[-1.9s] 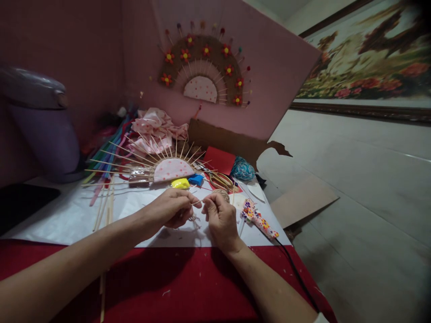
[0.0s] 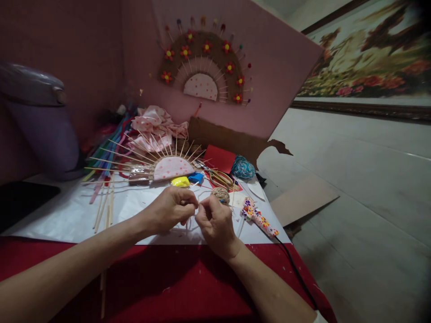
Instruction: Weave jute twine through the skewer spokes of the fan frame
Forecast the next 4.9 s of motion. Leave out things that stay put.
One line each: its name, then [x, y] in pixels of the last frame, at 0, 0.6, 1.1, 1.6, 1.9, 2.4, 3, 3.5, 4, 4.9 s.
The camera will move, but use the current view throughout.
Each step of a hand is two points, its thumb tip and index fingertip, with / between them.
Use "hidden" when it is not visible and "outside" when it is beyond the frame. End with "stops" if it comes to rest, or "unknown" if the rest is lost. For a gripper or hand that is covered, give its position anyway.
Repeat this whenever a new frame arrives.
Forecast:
jute twine strand: [195, 214] [192, 212] [190, 207] [193, 213] [193, 212] [190, 205] stops
left hand: [194, 209]/[199, 216] [198, 198]/[197, 201] [197, 199]/[196, 202] [198, 204]/[201, 207] [198, 199]/[201, 201] [193, 191]/[197, 194] [191, 190]/[195, 195] [195, 185]/[194, 190] [193, 184]/[191, 189] [196, 190]/[191, 198]
right hand: [202, 208]/[199, 212] [217, 208]/[216, 221] [179, 249]/[173, 238] [202, 204]/[198, 203] [204, 203]/[202, 198] [198, 192]/[192, 192] [196, 189]/[194, 191] [213, 187]/[207, 192] [195, 200]/[191, 199] [203, 194]/[195, 192]

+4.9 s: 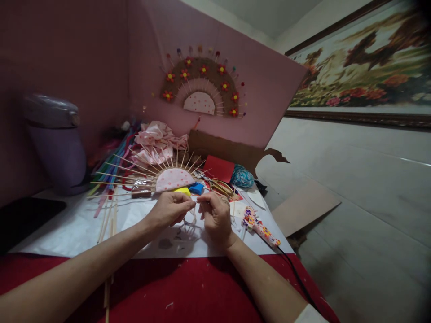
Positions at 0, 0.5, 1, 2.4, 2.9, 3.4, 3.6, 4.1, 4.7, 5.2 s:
right hand: [205, 204]/[197, 203] [208, 201]/[202, 199] [200, 205]/[196, 202] [195, 213]/[194, 215] [199, 205]/[197, 202] [198, 206]/[194, 203] [197, 207]/[193, 205] [203, 204]/[200, 203] [200, 207]/[196, 209] [214, 195]/[212, 196]

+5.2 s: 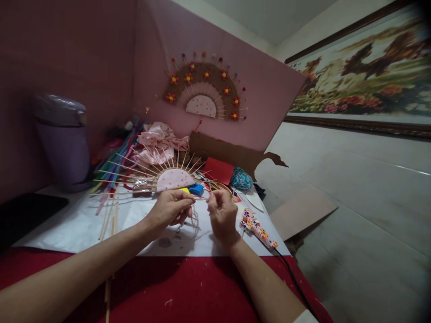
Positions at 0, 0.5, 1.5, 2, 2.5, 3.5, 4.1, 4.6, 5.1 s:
jute twine strand: [195, 214] [189, 216] [194, 215] [192, 217] [192, 216] [195, 216] [188, 220] [187, 221] [189, 216]
right hand: [214, 196]/[212, 196] [192, 217]/[192, 211] [199, 205]/[198, 207] [200, 207]/[195, 209] [198, 206]/[194, 207] [205, 201]/[202, 196] [215, 193]/[211, 197] [216, 192]/[213, 193] [206, 200]/[200, 193]

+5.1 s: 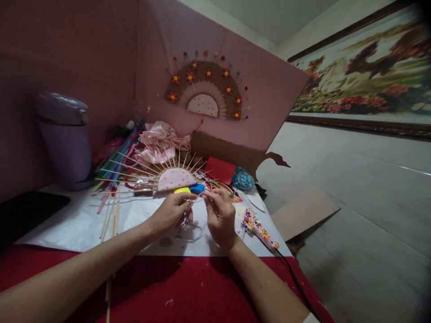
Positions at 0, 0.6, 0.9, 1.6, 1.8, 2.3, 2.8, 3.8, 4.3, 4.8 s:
left hand: [197, 201]/[200, 199] [199, 209]/[200, 204] [197, 205]/[195, 209] [197, 201]/[196, 206] [196, 202]/[196, 207] [200, 204]/[195, 213] [196, 203]/[193, 212] [200, 200]/[194, 210] [203, 200]/[202, 207] [204, 194]/[201, 198]
right hand: [208, 200]/[201, 193] [197, 206]/[194, 207] [203, 203]/[200, 206] [198, 204]/[193, 202] [198, 204]/[193, 204] [200, 205]/[196, 205] [199, 205]/[194, 204] [199, 205]/[195, 206] [205, 199]/[201, 202] [202, 192]/[199, 197]

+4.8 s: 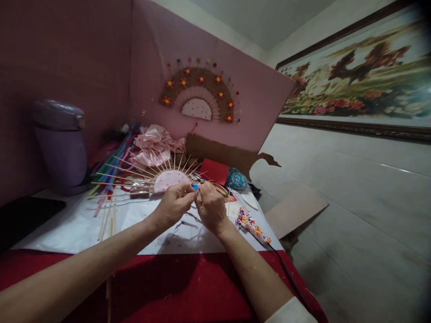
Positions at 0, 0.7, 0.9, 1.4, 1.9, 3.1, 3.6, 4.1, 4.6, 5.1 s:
jute twine strand: [191, 214] [193, 216] [190, 219] [188, 220] stops
gold-handled scissors: [218, 188] [218, 188] [218, 188] [218, 188] [218, 188] [218, 188] [218, 188] [218, 188] [208, 184] [223, 182]
left hand: [199, 194]/[196, 198] [199, 195]/[195, 199] [198, 198]/[194, 200] [191, 203]/[193, 204] [192, 201]/[192, 205] [196, 199]/[192, 208] [195, 198]/[191, 205] [194, 201]/[191, 207] [193, 198]/[190, 205] [191, 196]/[189, 204]
right hand: [197, 193]/[194, 198] [207, 191]/[203, 195] [199, 199]/[198, 199] [197, 201]/[191, 202] [197, 203]/[192, 202] [198, 202]/[193, 202] [214, 190]/[211, 198] [236, 180]/[230, 181] [213, 188]/[214, 186] [239, 191]/[234, 184]

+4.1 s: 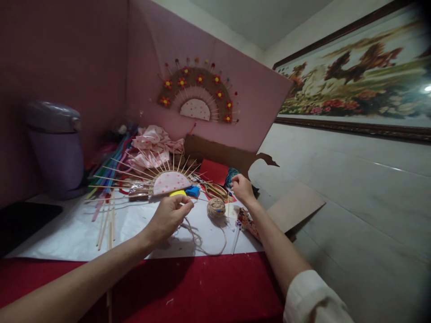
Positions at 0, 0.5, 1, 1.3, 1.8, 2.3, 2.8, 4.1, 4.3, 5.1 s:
gold-handled scissors: [212, 189] [209, 186] [225, 184] [253, 193] [233, 218] [210, 217] [212, 216] [229, 190] [225, 188] [231, 187]
pink fan frame with skewer spokes: [171, 181] [171, 181] [173, 185] [170, 198] stops
left hand: [195, 204]/[192, 209] [194, 201]/[191, 207] [192, 199]/[190, 207] [191, 199]/[189, 209] [197, 196]/[195, 202] [199, 201]/[196, 206] [196, 200]/[198, 204] [198, 199]/[194, 205] [198, 199]/[195, 206] [196, 197]/[193, 196]
right hand: [235, 181]/[230, 182] [212, 190]/[214, 187] [239, 192]/[233, 185] [266, 199]/[259, 185] [231, 238]/[232, 220] [204, 242]/[214, 220] [202, 239]/[218, 233] [239, 195]/[233, 187] [230, 193]/[227, 187] [192, 198]/[188, 204]

